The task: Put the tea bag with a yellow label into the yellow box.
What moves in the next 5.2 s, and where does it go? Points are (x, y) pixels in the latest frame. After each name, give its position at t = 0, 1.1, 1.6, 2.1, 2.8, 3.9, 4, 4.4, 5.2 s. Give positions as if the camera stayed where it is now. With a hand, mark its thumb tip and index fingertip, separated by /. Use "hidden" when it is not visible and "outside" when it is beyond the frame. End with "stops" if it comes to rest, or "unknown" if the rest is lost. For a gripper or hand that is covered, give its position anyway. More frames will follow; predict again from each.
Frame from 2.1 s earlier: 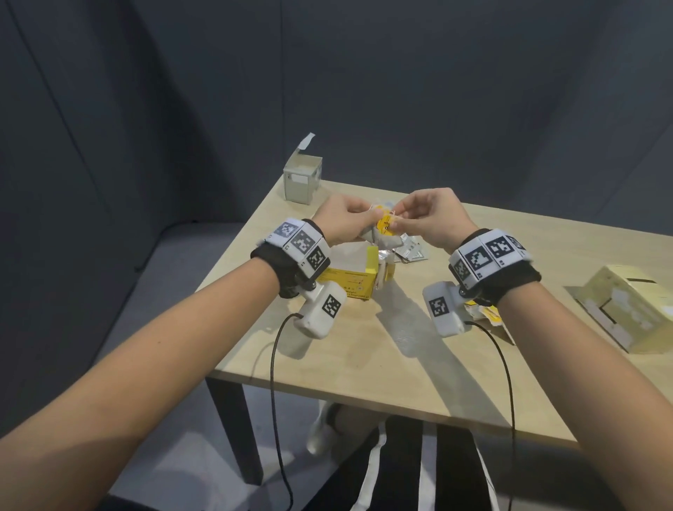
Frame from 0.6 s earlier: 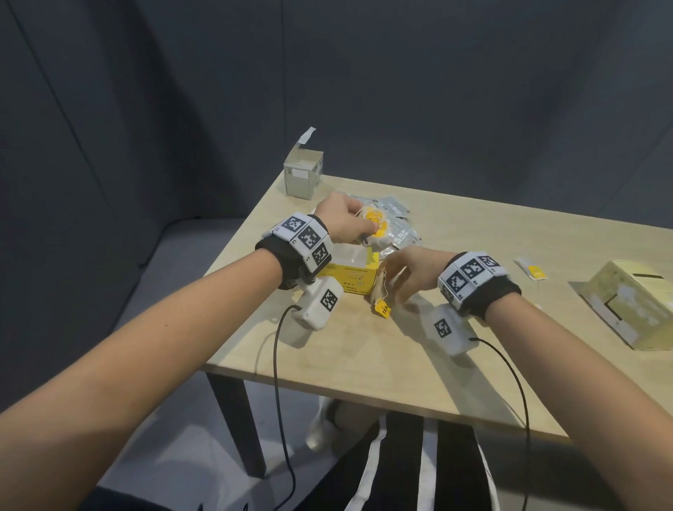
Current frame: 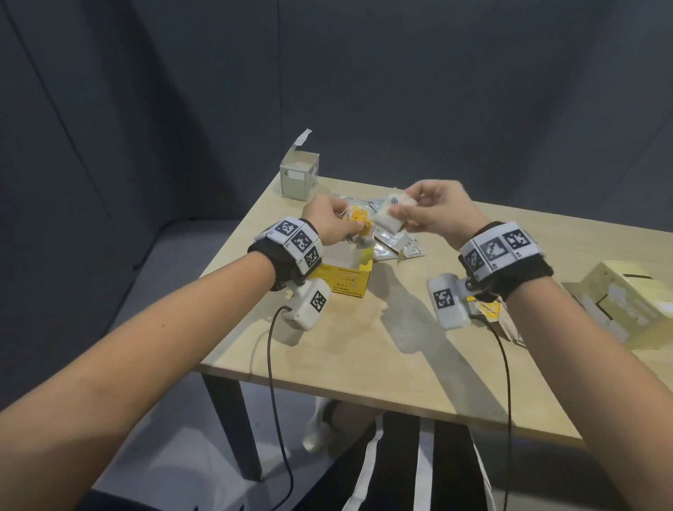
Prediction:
tea bag with yellow label: (392, 213) (379, 221) (372, 214) (363, 230) (360, 222) hidden hidden hidden hidden
left hand: (368, 228)/(359, 221) (367, 230)/(373, 229) (365, 213)/(368, 214) (353, 211)/(354, 214) (360, 215)/(361, 216) (354, 261)/(338, 253) (358, 264)/(342, 255) (349, 252)/(341, 248) (378, 230)/(383, 228)
right hand: (392, 212)/(400, 207) (381, 223)/(384, 217) (376, 227)/(376, 206) (398, 247)/(392, 250) (368, 197)/(360, 195) (371, 256)/(377, 254) (374, 256)/(379, 255) (381, 261)/(384, 256) (511, 292)/(511, 286)

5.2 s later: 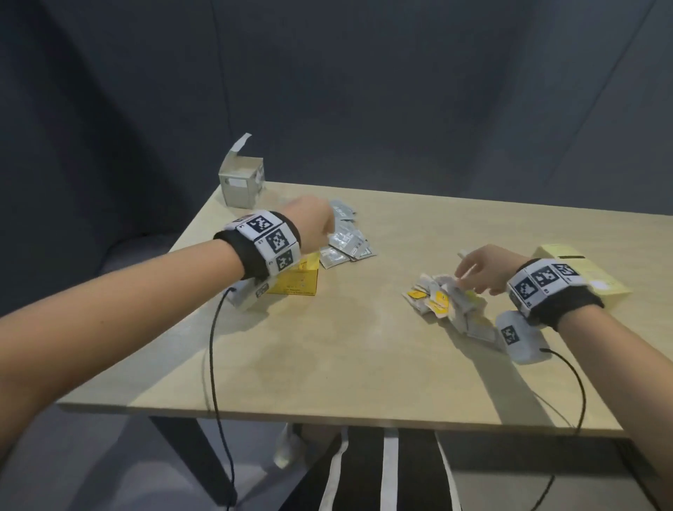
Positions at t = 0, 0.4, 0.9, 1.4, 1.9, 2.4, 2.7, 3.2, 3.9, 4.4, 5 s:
yellow Black Tea box: (294, 275) (294, 275) (294, 275) (294, 275) (294, 275) (294, 275) (294, 275) (294, 275) (272, 269) (283, 272) (286, 280)
bunch of yellow-label tea bags: (421, 296) (437, 303) (431, 287) (414, 256) (393, 248) (409, 254) (397, 249) (380, 252) (279, 242) (287, 258) (296, 276)
tea bag with yellow label: hidden hidden hidden (479, 325) (468, 268) (435, 241) (429, 240) (383, 256) hidden hidden hidden
left hand: (321, 235)/(327, 232) (440, 292)/(424, 297) (427, 291)/(428, 283) (414, 253)/(406, 255) (400, 248)/(401, 250) (427, 262)/(423, 262) (409, 261)/(405, 258) (379, 234)/(382, 245) (285, 243)/(261, 241) (290, 255)/(268, 255) (285, 272)/(277, 269)
right hand: (458, 285)/(459, 279) (453, 299)/(455, 277) (474, 285)/(485, 277) (466, 320)/(479, 317) (460, 279)/(460, 273) (424, 260)/(424, 252) (431, 236)/(441, 230) (394, 253)/(384, 250) (307, 283)/(298, 269) (320, 273)/(314, 269) (324, 287)/(325, 285)

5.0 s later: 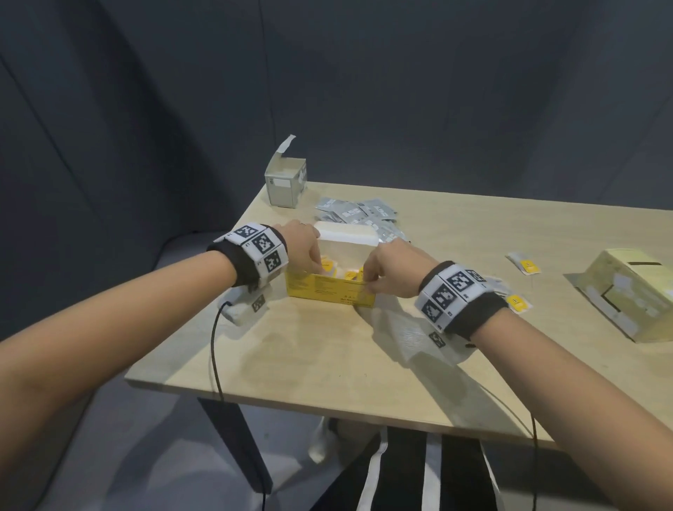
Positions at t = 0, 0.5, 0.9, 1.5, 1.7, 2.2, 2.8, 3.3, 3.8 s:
yellow Black Tea box: (332, 276) (372, 288) (372, 288) (372, 288) (372, 288) (372, 288) (374, 313) (360, 306) (376, 304)
tea bag with yellow label: hidden hidden (488, 285) (501, 237) (510, 224) (444, 224) (401, 199) (358, 281) (363, 288)
left hand: (326, 270)/(318, 267) (416, 262)/(423, 260) (460, 283)/(452, 286) (454, 249)/(461, 246) (449, 245)/(463, 226) (439, 206)/(439, 221) (398, 197)/(400, 185) (354, 267)/(363, 264) (347, 261)/(351, 257)
right hand: (364, 286)/(365, 284) (497, 286)/(497, 280) (480, 275)/(497, 285) (491, 248)/(493, 242) (494, 228)/(492, 221) (447, 231)/(441, 221) (410, 250)/(415, 250) (385, 313)/(378, 316) (391, 306)/(387, 309)

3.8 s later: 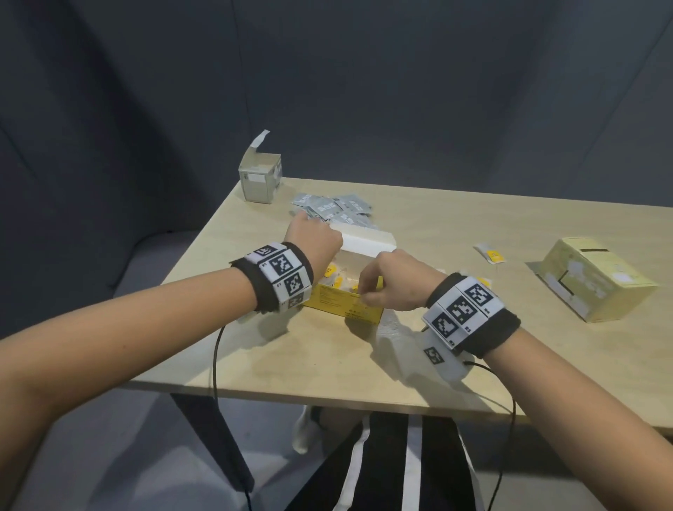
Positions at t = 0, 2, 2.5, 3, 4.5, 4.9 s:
tea bag with yellow label: hidden (498, 228) (515, 230) (392, 244) (384, 255) hidden
tea bag with yellow label: hidden hidden (436, 257) (345, 213) hidden hidden
right hand: (364, 295)/(360, 298) (510, 223)/(497, 229) (528, 225)/(507, 227) (391, 235)/(390, 228) (391, 252)/(394, 246) (478, 291)/(484, 287)

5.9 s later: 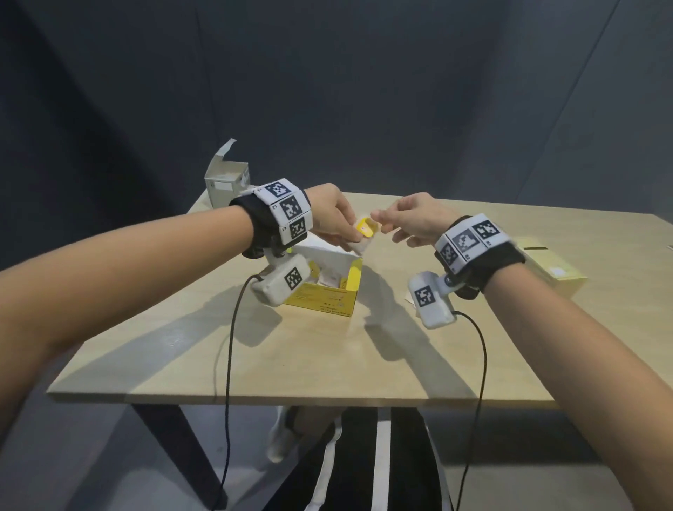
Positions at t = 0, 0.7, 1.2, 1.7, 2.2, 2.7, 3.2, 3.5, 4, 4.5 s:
tea bag with yellow label: (363, 233) (321, 274) (321, 274) hidden hidden hidden hidden hidden hidden hidden
tea bag with yellow label: (428, 306) (430, 307) (411, 267) (374, 237) (351, 216) (323, 264) (332, 260) (334, 256) (332, 277) (332, 277)
tea bag with yellow label: (434, 281) (434, 281) (434, 281) hidden hidden hidden hidden hidden (433, 278) (398, 248)
left hand: (361, 239)/(355, 234) (323, 225)/(323, 225) (348, 233)/(347, 237) (363, 234)/(360, 239) (339, 221)/(341, 224) (309, 249)/(319, 248) (318, 247)/(321, 245) (343, 250)/(321, 251) (332, 257)/(336, 254) (360, 233)/(358, 227)
right hand: (369, 212)/(381, 222) (421, 305)/(428, 291) (414, 273)/(417, 261) (379, 228)/(372, 225) (363, 215)/(358, 208) (330, 258)/(327, 251) (342, 241)/(336, 238) (332, 230)/(338, 223) (423, 271)/(427, 267) (405, 258)/(400, 249)

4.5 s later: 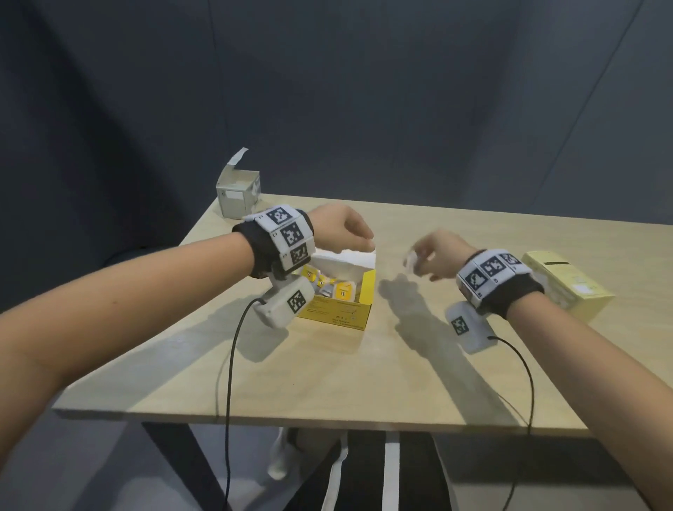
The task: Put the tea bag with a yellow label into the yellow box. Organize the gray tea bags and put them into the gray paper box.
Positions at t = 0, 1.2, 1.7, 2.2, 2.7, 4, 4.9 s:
yellow Black Tea box: (339, 295) (331, 290) (330, 289) (329, 285) (330, 287) (487, 287) (487, 287)
gray paper box: (238, 194) (238, 194) (238, 194) (238, 194) (238, 194) (238, 194) (262, 183)
tea bag with yellow label: (412, 261) (339, 273) (350, 281) (351, 281) hidden hidden hidden
bunch of gray tea bags: hidden hidden hidden hidden (335, 244) (351, 248) (336, 247)
left hand: (374, 246)/(371, 240) (303, 269)/(295, 250) (302, 267)/(300, 246) (311, 251)/(311, 226) (302, 282)/(313, 272) (303, 252)/(301, 245) (251, 201)/(250, 202)
right hand: (419, 271)/(413, 261) (339, 265)/(349, 267) (353, 274)/(351, 272) (382, 219)/(373, 223) (357, 292)/(350, 278) (360, 260)/(368, 244) (351, 261)/(345, 248)

